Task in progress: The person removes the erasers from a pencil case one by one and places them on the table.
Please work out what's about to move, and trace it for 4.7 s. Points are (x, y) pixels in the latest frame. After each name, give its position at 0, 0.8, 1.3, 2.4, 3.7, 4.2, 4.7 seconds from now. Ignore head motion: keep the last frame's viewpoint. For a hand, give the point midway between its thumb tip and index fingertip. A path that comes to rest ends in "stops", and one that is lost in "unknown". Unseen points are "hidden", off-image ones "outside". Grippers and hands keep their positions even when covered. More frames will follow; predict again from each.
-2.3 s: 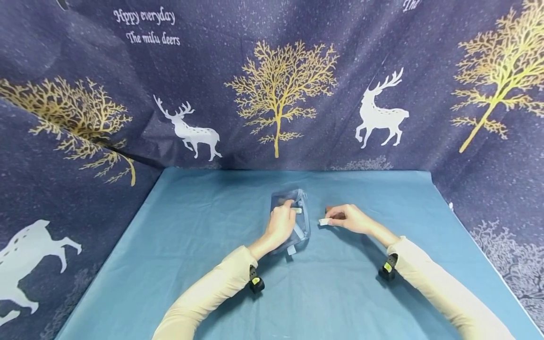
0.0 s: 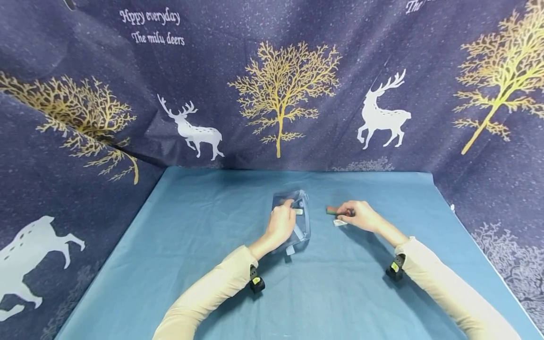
right hand: (337, 218) (315, 216) (307, 218) (296, 223) unknown

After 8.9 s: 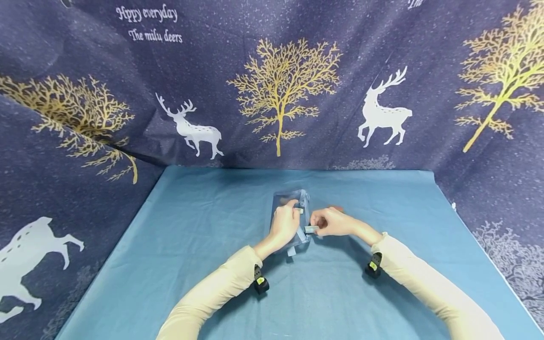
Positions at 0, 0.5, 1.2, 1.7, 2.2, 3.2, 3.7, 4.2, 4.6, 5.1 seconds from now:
pale green eraser: (311, 230) (313, 230) (317, 229) (318, 230) (319, 232) (324, 232) (327, 233) stops
right hand: (314, 231) (316, 232) (320, 231) (321, 233) (323, 234) (327, 235) (329, 236) (329, 236) (328, 235) (324, 233)

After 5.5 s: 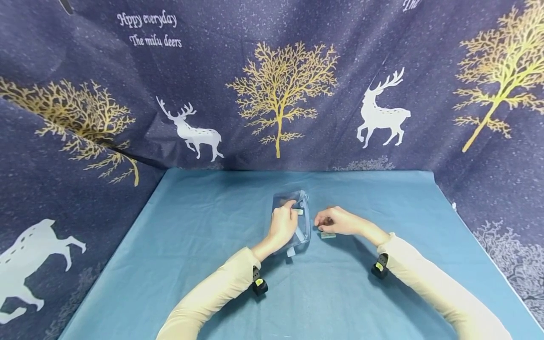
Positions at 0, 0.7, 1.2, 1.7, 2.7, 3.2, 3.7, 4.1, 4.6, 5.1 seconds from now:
right hand: (317, 228) (309, 224) (305, 224) (302, 222) (298, 225) stops

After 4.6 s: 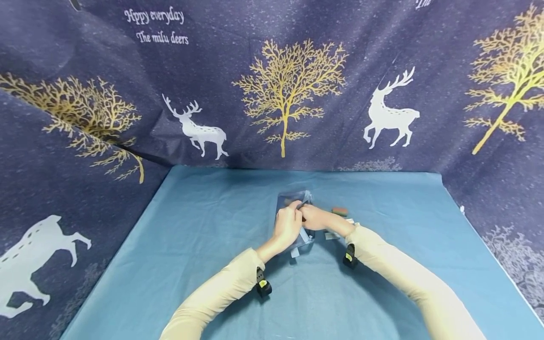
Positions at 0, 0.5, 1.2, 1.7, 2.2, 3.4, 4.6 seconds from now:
right hand: (298, 224) (300, 226) (304, 229) (304, 229) (305, 229) (311, 228) (315, 224)

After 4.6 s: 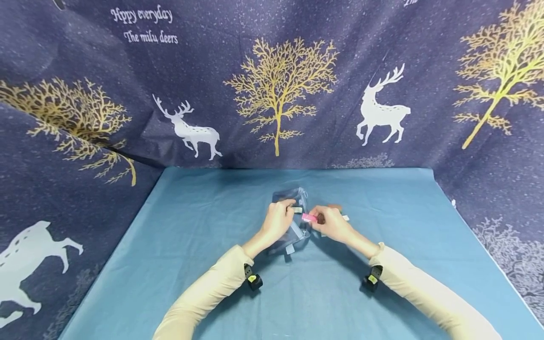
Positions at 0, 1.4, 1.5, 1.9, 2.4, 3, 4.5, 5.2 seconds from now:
pink eraser: (309, 218) (319, 217) (320, 216) (324, 215) (328, 215) (334, 214) (343, 212) (347, 210)
right hand: (310, 222) (320, 220) (321, 220) (324, 219) (328, 219) (334, 218) (343, 216) (348, 213)

